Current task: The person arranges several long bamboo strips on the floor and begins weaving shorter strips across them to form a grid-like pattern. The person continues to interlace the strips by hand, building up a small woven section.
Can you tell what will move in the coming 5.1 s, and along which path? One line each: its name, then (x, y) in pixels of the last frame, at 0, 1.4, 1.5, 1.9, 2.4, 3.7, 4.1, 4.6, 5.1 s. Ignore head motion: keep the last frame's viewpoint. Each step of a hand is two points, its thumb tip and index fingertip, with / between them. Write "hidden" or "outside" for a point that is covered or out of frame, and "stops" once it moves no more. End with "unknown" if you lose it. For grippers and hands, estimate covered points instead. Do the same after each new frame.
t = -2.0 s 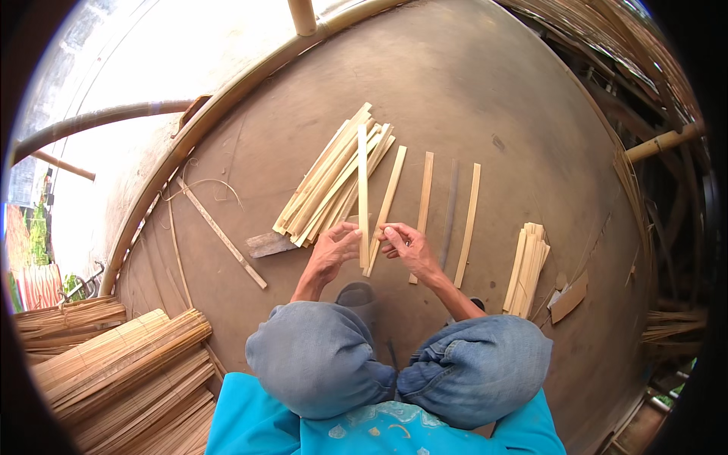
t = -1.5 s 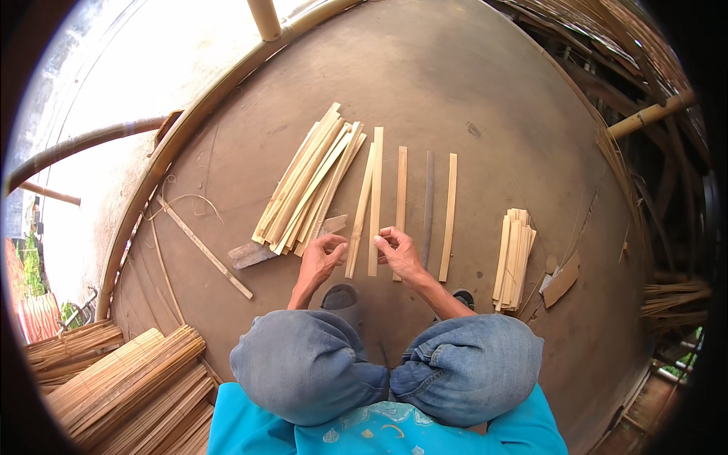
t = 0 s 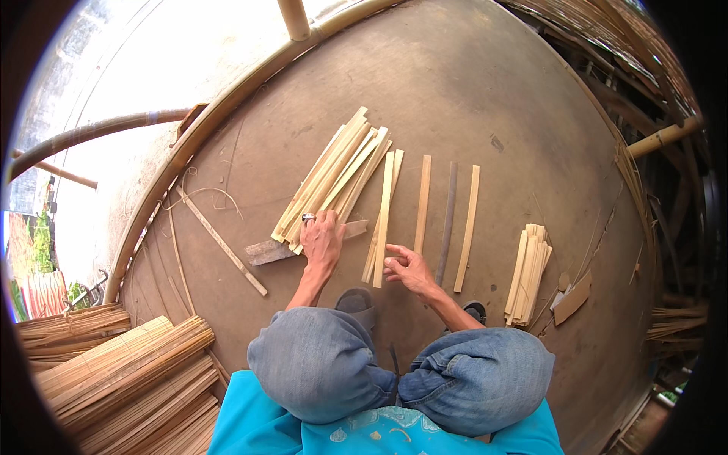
long cream bamboo strip: hidden (404, 231) (411, 238) (483, 225) (485, 229) (408, 211) (381, 204) stops
left hand: (343, 229)/(335, 222) (394, 250)/(398, 256) (401, 253)/(405, 260) (370, 251)/(356, 247) (353, 240)/(344, 232) (299, 212)/(293, 207) (298, 214)/(296, 213) (290, 214)/(291, 217) (290, 215)/(289, 217)
right hand: (386, 260)/(385, 248) (404, 239)/(394, 235) (415, 239)/(407, 234) (479, 232)/(491, 222) (481, 238)/(490, 227) (403, 222)/(409, 205) (375, 233)/(380, 217) (378, 232)/(376, 223) (385, 233)/(379, 230)

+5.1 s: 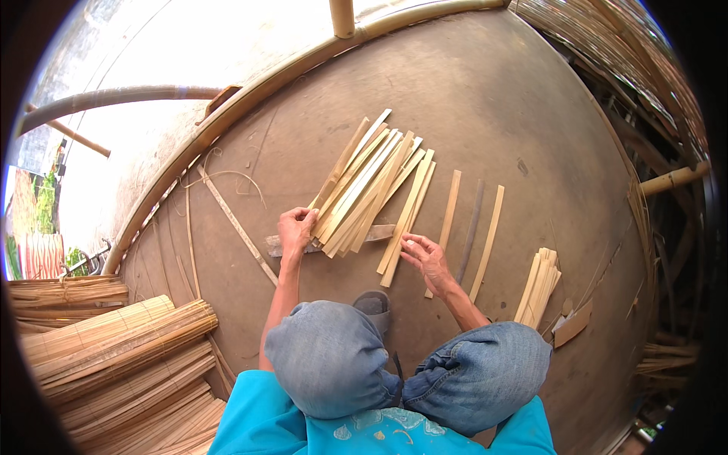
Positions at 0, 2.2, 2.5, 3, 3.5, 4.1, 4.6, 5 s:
long straw-yellow bamboo strip: hidden hidden (360, 179) (355, 186) (349, 161) (494, 221) (505, 250) (506, 249)
left hand: (315, 210)/(313, 212) (338, 229)/(332, 225) (336, 217)/(328, 212) (322, 210)/(333, 217) (321, 206)/(335, 212) (399, 257)/(397, 256) (381, 236)/(379, 222) (364, 241)/(361, 221)
right hand: (409, 240)/(402, 237) (420, 248)/(411, 247) (420, 244)/(411, 242) (420, 244)/(411, 242) (419, 244)/(410, 242) (485, 248)/(477, 245) (494, 272)/(501, 265) (491, 273)/(502, 265)

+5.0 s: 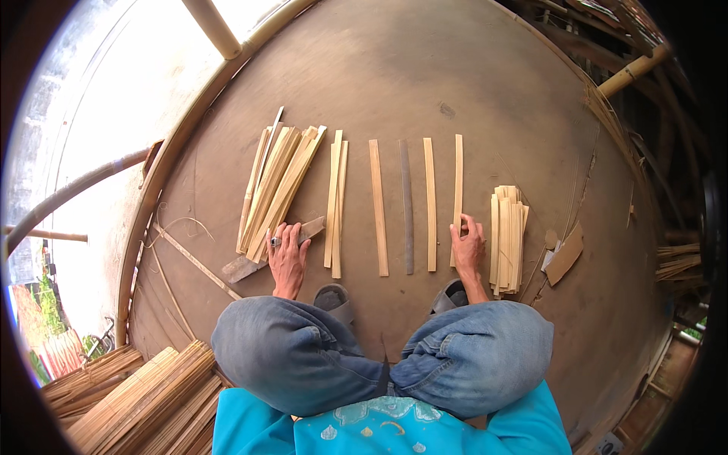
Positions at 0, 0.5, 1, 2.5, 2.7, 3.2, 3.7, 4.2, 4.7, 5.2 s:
long tan bamboo strip: (342, 189) (342, 189) (342, 189) (342, 189) (342, 189) (313, 194) (310, 192) hidden hidden hidden
long cream bamboo strip: (332, 198) (332, 198) (333, 197) (310, 198) (309, 196) (309, 192) (306, 193) hidden hidden hidden
left hand: (307, 240)/(297, 223) (293, 233)/(279, 220) (336, 226)/(319, 213) (327, 231)/(321, 225) (317, 229)/(315, 223) (312, 228)/(300, 222) (299, 232)/(297, 226) (250, 213)/(250, 210) (243, 211)/(239, 204) (263, 216)/(243, 199)
right hand: (452, 228)/(461, 216) (452, 228)/(463, 216) (453, 235)/(456, 216) (403, 253)/(402, 242) (404, 252)/(402, 243) (408, 251)/(405, 244) (409, 250)/(406, 244) (414, 251)/(411, 246) (424, 254)/(420, 250) (450, 262)/(447, 257)

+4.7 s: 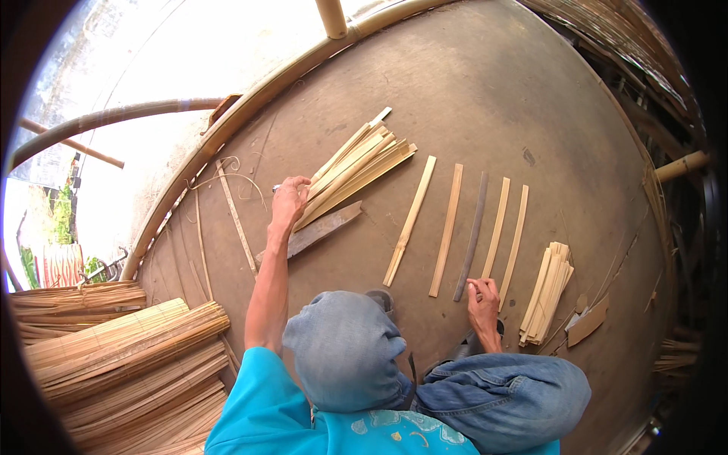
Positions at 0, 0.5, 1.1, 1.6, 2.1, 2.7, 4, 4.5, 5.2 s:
left hand: (310, 190)/(307, 182) (329, 202)/(313, 179) (438, 290)/(446, 250) (429, 290)/(436, 241) (439, 298)/(455, 251) (459, 306)/(481, 265) (454, 298)/(470, 253) (451, 295)/(465, 248) (435, 269)/(439, 230)
right hand: (472, 286)/(469, 280) (493, 300)/(492, 294) (476, 304)/(487, 285) (469, 304)/(480, 286) (481, 286)/(484, 277) (482, 279)/(486, 281) (468, 289)/(484, 264) (479, 284)/(497, 262) (494, 290)/(505, 271)

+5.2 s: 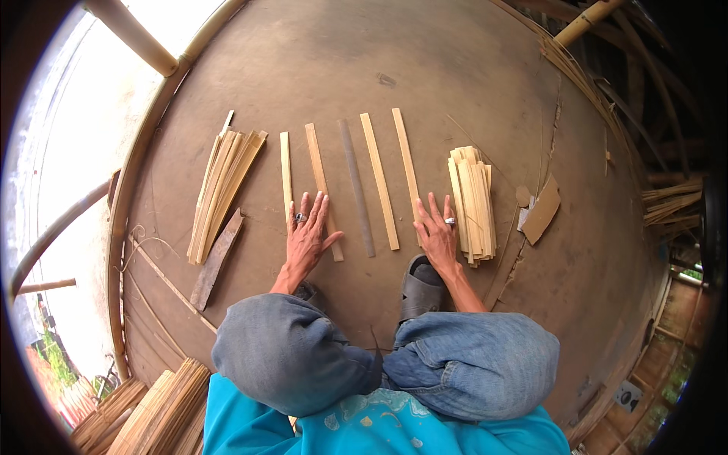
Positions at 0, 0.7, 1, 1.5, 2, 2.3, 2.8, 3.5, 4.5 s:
left hand: (341, 234)/(325, 197) (329, 236)/(304, 202) (309, 253)/(289, 229) (303, 261)/(293, 240) (293, 262)/(287, 244) (295, 261)/(286, 245) (304, 262)/(297, 243) (310, 251)/(298, 225) (321, 248)/(307, 218)
right hand: (415, 225)/(416, 201) (409, 220)/(413, 195) (390, 226)/(390, 202) (366, 235)/(362, 212) (338, 247)/(330, 227) (338, 248)/(331, 228) (312, 255)/(297, 234) (343, 241)/(338, 224) (379, 222)/(381, 202)

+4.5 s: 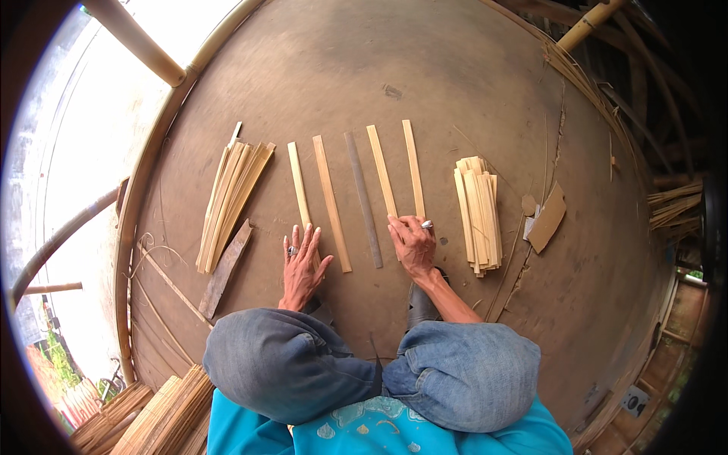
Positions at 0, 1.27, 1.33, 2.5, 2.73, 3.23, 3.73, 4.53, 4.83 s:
short pale bamboo strip: hidden hidden hidden (474, 206) (474, 200) (414, 184) (376, 176) (343, 151) (334, 147)
left hand: (331, 258)/(317, 229) (355, 271)/(342, 230) (355, 271)/(342, 229) (316, 260)/(303, 237) (311, 256)/(299, 234) (313, 252)/(301, 228) (314, 253)/(302, 228) (294, 270)/(279, 246) (299, 278)/(287, 256)
right hand: (389, 232)/(390, 213) (411, 219)/(419, 200) (415, 219)/(422, 199) (467, 229)/(476, 229) (474, 216)/(479, 218) (437, 196)/(432, 188) (395, 183)/(388, 169) (357, 157)/(348, 144) (344, 154)/(336, 137)

